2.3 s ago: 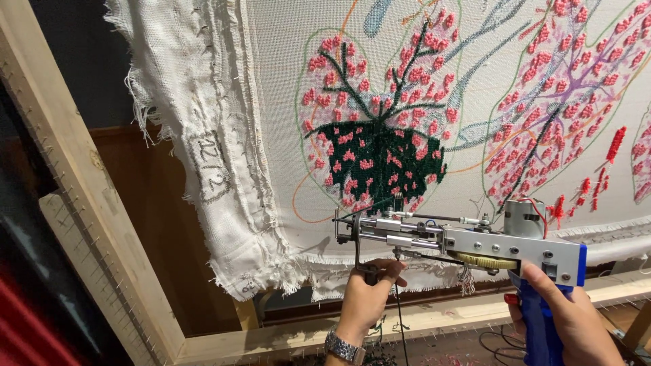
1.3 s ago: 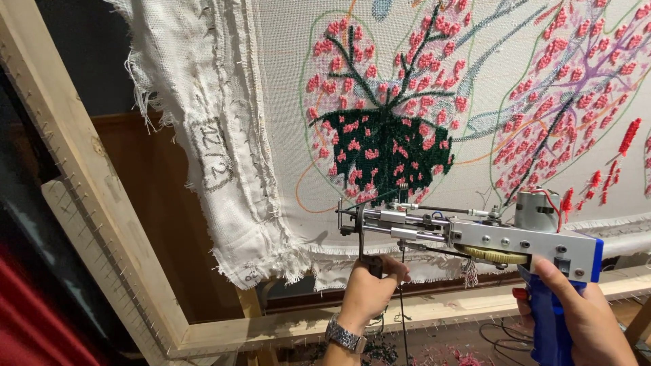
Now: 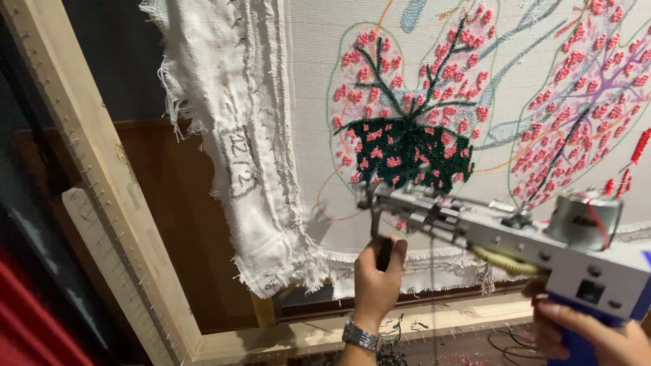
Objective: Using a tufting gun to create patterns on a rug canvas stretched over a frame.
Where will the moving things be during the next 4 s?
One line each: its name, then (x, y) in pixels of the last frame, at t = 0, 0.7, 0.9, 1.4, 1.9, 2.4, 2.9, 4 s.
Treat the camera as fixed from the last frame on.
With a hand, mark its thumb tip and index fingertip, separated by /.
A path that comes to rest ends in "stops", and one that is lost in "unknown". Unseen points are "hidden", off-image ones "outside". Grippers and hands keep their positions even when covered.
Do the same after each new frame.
silver and blue tufting gun: (519, 248) (496, 211) (491, 209) (488, 207) (488, 207) (469, 203) (454, 207) (487, 204)
left hand: (405, 246)/(406, 253) (377, 225)/(384, 232) (376, 225)/(384, 234) (373, 226)/(383, 234) (374, 225)/(383, 233) (367, 216)/(376, 226) (361, 210)/(370, 219) (376, 221)/(385, 230)
right hand: (548, 312)/(536, 294) (531, 275)/(519, 267) (524, 276)/(516, 267) (518, 274)/(511, 265) (520, 273)/(512, 265) (475, 261)/(480, 253) (458, 260)/(457, 246) (525, 286)/(506, 269)

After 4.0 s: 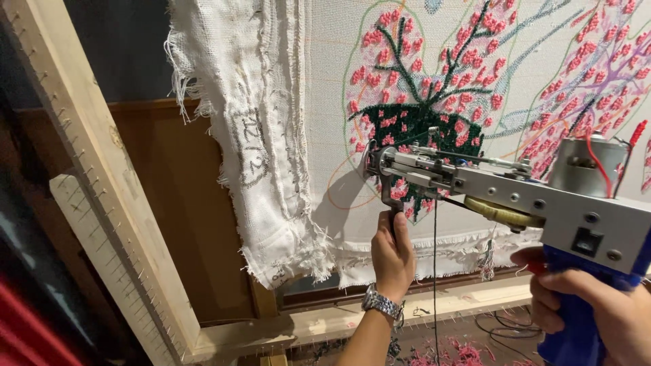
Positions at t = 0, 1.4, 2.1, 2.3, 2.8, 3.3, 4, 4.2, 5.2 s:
silver and blue tufting gun: (514, 197) (521, 200) (489, 194) (460, 206) (485, 186) (483, 197) stops
left hand: (399, 214)/(405, 222) (403, 218)/(406, 226) (386, 200)/(393, 211) (377, 203)/(386, 210) (383, 199)/(388, 207) stops
right hand: (551, 278)/(526, 261) (561, 288)/(536, 262) (503, 261)/(497, 235) (485, 268)/(483, 231) (494, 253)/(487, 242) (495, 267)/(483, 239) stops

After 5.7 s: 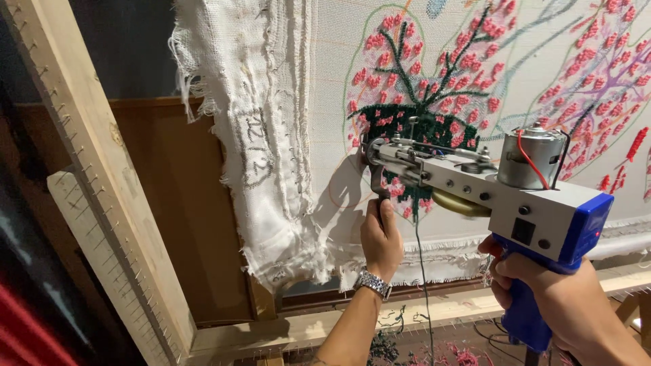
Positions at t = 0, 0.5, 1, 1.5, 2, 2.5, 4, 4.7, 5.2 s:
silver and blue tufting gun: (488, 196) (490, 197) (478, 208) (481, 195) (484, 192) (491, 185) (560, 208) (580, 217) (583, 222)
left hand: (386, 204)/(392, 207) (385, 202)/(392, 207) (382, 202)/(390, 211) (385, 200)/(391, 204) (385, 199)/(393, 205) (387, 199)/(394, 205) (436, 216)/(422, 203) (384, 176)/(377, 151) (471, 214)/(448, 210)
right hand: (504, 266)/(496, 250) (504, 271)/(491, 243) (504, 263)/(505, 227) (495, 256)/(493, 242) (500, 260)/(494, 242) (500, 254)/(493, 244) (607, 299)/(572, 272) (629, 315)/(583, 276) (639, 316)/(578, 270)

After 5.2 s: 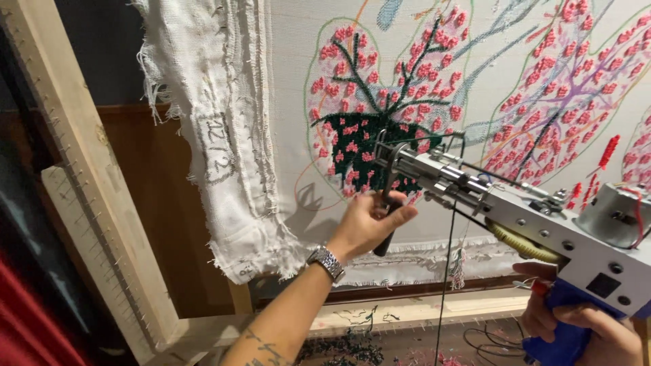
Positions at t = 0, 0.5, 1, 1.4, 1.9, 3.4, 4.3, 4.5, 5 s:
silver and blue tufting gun: (529, 224) (516, 231) (515, 232) (511, 232) (511, 231) (473, 247) (389, 203) (393, 204) (385, 204)
left hand: (411, 213)/(402, 210) (422, 235)/(427, 223) (425, 234)/(429, 226) (420, 238)/(424, 226) (422, 233)/(409, 233) (383, 235)/(399, 247) (325, 230)/(334, 226) (326, 231)/(335, 227) (320, 225)/(332, 227)
right hand: (570, 317)/(526, 271) (559, 300)/(524, 271) (554, 298)/(523, 275) (549, 298)/(512, 269) (551, 298)/(513, 272) (511, 294)/(494, 280) (404, 123)/(409, 121) (404, 122)/(410, 120) (401, 141)/(407, 137)

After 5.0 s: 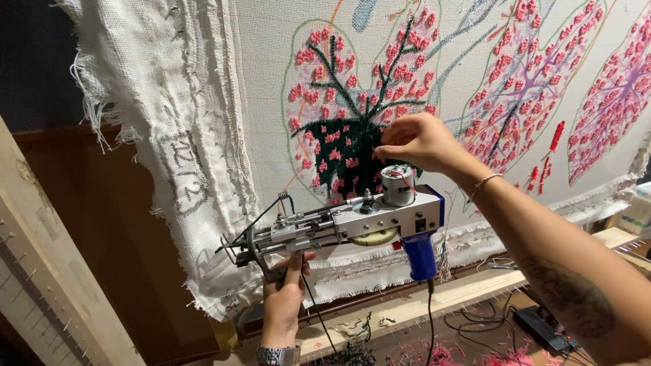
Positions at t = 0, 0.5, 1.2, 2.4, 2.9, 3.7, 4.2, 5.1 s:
right hand: (379, 155)/(384, 150) (392, 154)/(395, 154) (383, 150)/(386, 152) (385, 150)/(389, 151) (379, 140)/(381, 143) (384, 129)/(386, 132) (380, 133)/(382, 135) (389, 143)/(389, 137)

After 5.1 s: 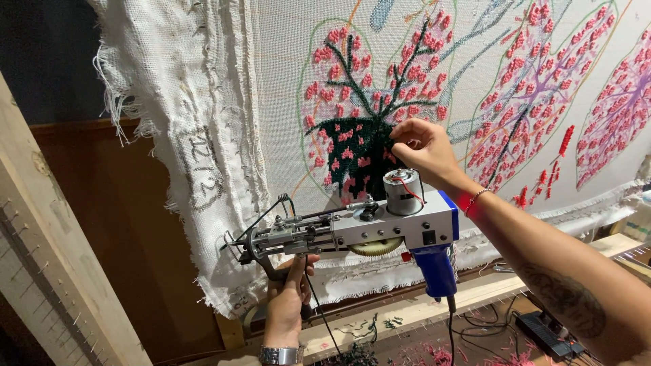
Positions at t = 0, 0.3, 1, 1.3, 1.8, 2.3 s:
silver and blue tufting gun: (370, 234) (372, 232) (372, 246) (394, 232) (439, 232) (476, 289)
left hand: (301, 260)/(315, 259) (301, 260)/(315, 259) (298, 265)/(312, 265) (323, 259)/(336, 260) (369, 252)/(379, 253) (422, 290)/(423, 287)
right hand: (395, 146)/(395, 140) (388, 138)/(388, 136) (453, 191)/(426, 212) (446, 247)/(426, 249) (492, 246)/(467, 254) (548, 222)/(523, 231)

